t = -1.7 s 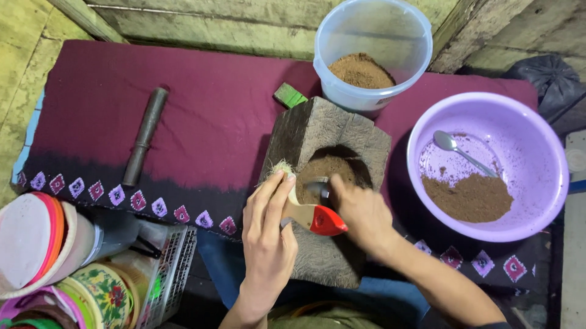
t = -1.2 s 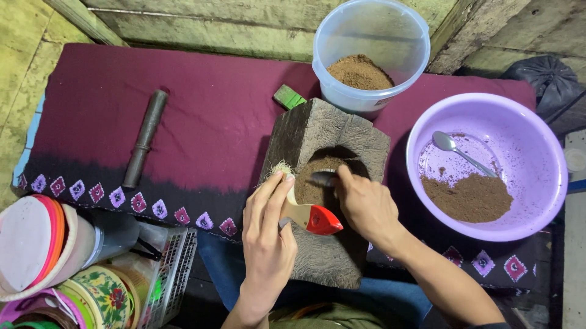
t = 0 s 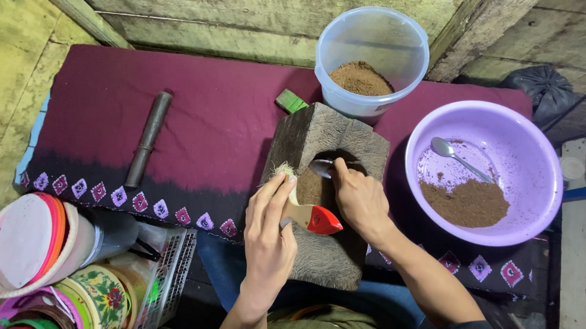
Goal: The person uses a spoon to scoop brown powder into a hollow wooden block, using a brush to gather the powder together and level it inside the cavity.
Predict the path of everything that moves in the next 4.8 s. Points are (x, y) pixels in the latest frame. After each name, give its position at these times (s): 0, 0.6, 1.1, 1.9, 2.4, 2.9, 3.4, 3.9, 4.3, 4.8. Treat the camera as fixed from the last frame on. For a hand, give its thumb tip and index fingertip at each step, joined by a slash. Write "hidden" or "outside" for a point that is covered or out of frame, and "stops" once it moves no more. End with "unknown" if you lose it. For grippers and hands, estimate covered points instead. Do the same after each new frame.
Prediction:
metal spoon: (328, 169) (332, 177) (318, 198) (327, 177) (318, 214) (328, 166) (316, 213) (323, 169) (317, 214) (336, 162)
right hand: (340, 175)/(342, 175) (343, 183)/(347, 180) (332, 204)/(331, 201) (348, 190)/(342, 182) (325, 219)/(331, 215) (338, 168)/(343, 172) (334, 224)/(329, 217) (340, 179)/(338, 174) (330, 221)/(328, 216) (352, 177)/(349, 171)

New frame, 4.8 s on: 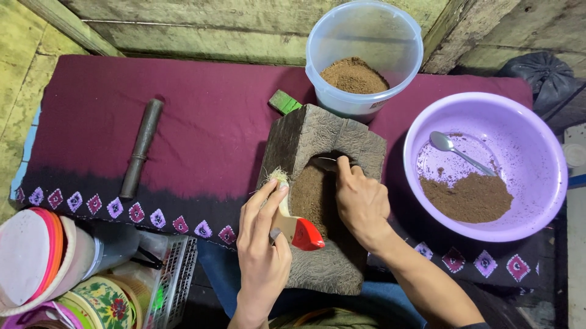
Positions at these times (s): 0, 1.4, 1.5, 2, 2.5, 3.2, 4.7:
metal spoon: (332, 164) (321, 167) (327, 165) (316, 167) (327, 172) (345, 175) (330, 166)
right hand: (350, 179)/(346, 173) (336, 180)/(334, 172) (341, 179)/(342, 175) (323, 182)/(329, 173) (337, 184)/(342, 182) (353, 183)/(360, 187) (345, 179)/(342, 167)

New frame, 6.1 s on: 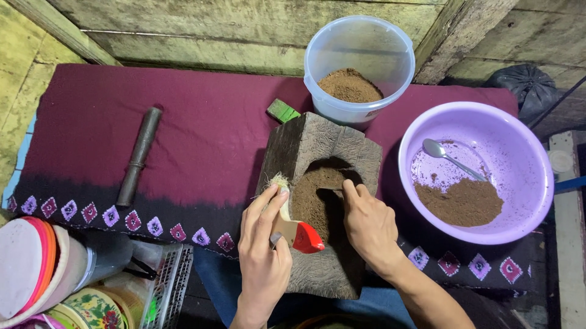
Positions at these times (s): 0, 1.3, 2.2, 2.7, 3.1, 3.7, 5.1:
metal spoon: (337, 193) (320, 198) (317, 175) (314, 205) (307, 211) (311, 191) (313, 208)
left hand: (268, 235)/(284, 193) (269, 237)/(284, 193) (268, 237)/(285, 193) (270, 236)/(284, 192) (268, 239)/(284, 193) (267, 238)/(283, 194) (286, 215)/(284, 194)
right hand: (353, 202)/(348, 195) (324, 204)/(332, 201) (319, 184)/(328, 180) (319, 207)/(327, 205) (312, 212)/(319, 210) (312, 197)/(322, 197) (319, 214)/(326, 212)

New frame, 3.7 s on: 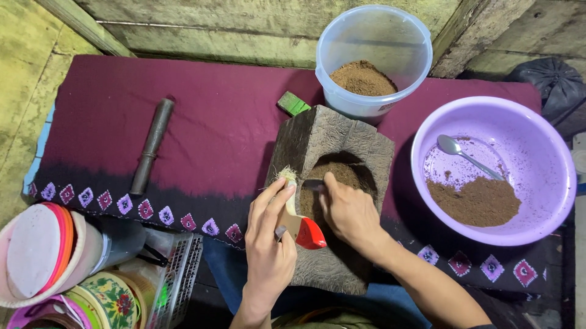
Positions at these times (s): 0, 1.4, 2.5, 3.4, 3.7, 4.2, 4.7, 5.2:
metal spoon: (320, 186) (321, 203) (322, 206) (321, 196) (317, 190) (320, 190) (322, 215) (320, 215)
left hand: (274, 231)/(291, 188) (293, 209)/(292, 187) (292, 209)/(291, 187) (289, 215)/(292, 188) (292, 211)/(293, 188) (293, 211)/(294, 189) (292, 215)/(295, 188) (294, 208)/(293, 187)
right hand: (320, 192)/(331, 192) (326, 209)/(334, 207) (326, 212)/(335, 208) (324, 198)/(335, 201) (319, 192)/(327, 195) (325, 191)/(335, 196) (331, 215)/(339, 215) (328, 218)/(336, 217)

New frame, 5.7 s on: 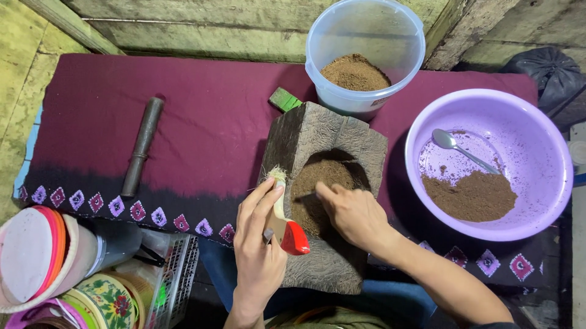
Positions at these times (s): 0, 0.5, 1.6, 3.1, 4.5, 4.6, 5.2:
metal spoon: (311, 196) (308, 199) (312, 204) (315, 207) (314, 210) (314, 211) (311, 191)
left hand: (281, 210)/(280, 188) (283, 211)/(281, 188) (280, 211)/(280, 187) (283, 209)/(280, 187) (269, 221)/(278, 187) (278, 211)/(278, 188) (280, 209)/(278, 187)
right hand: (324, 198)/(325, 195) (318, 201)/(324, 202) (330, 207)/(325, 201) (322, 205)/(333, 207) (321, 210)/(330, 211) (321, 214)/(330, 214) (317, 199)/(324, 193)

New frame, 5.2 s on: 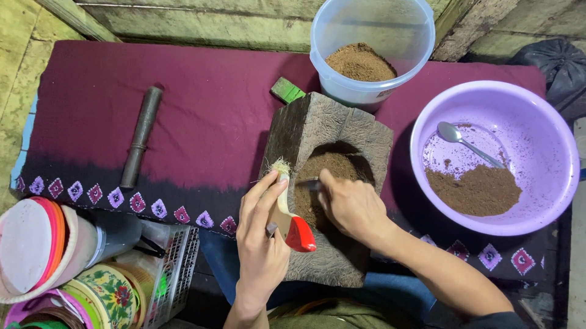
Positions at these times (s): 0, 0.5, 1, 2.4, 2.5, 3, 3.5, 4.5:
paintbrush with red-tipped cream handle: (285, 216) (284, 214) (284, 212) (283, 215) (282, 217) (291, 266) (306, 271) (287, 246)
metal spoon: (315, 185) (321, 171) (309, 190) (319, 172) (312, 189) (313, 196) (314, 185) (316, 182)
left hand: (285, 203)/(283, 181) (285, 203)/(285, 183) (287, 210)/(287, 183) (289, 210)/(290, 196) (286, 210)/(290, 196) outside/(312, 281) (302, 276)/(315, 240) (317, 240)/(300, 238)
right hand: (321, 192)/(329, 187) (325, 174)/(334, 172) (313, 198)/(321, 190) (326, 178)/(331, 174) (318, 191)/(323, 189) (315, 199)/(326, 201) (338, 205)/(328, 193) (317, 187)/(329, 189)

